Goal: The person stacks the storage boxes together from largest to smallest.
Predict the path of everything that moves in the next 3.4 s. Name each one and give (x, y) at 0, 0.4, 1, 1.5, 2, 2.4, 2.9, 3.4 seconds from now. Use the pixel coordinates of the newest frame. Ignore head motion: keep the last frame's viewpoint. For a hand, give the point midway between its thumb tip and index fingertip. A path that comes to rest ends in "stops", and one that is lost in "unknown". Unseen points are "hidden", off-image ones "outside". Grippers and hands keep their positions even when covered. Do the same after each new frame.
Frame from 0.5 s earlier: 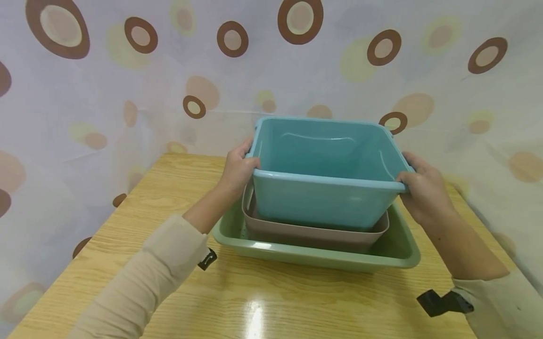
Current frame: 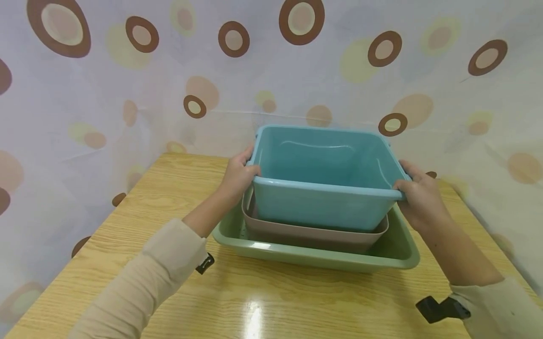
blue plastic storage box: (326, 176) (325, 180) (320, 182) (318, 184) stops
left hand: (264, 158) (265, 162) (262, 168) (262, 172) (262, 175) (263, 177) stops

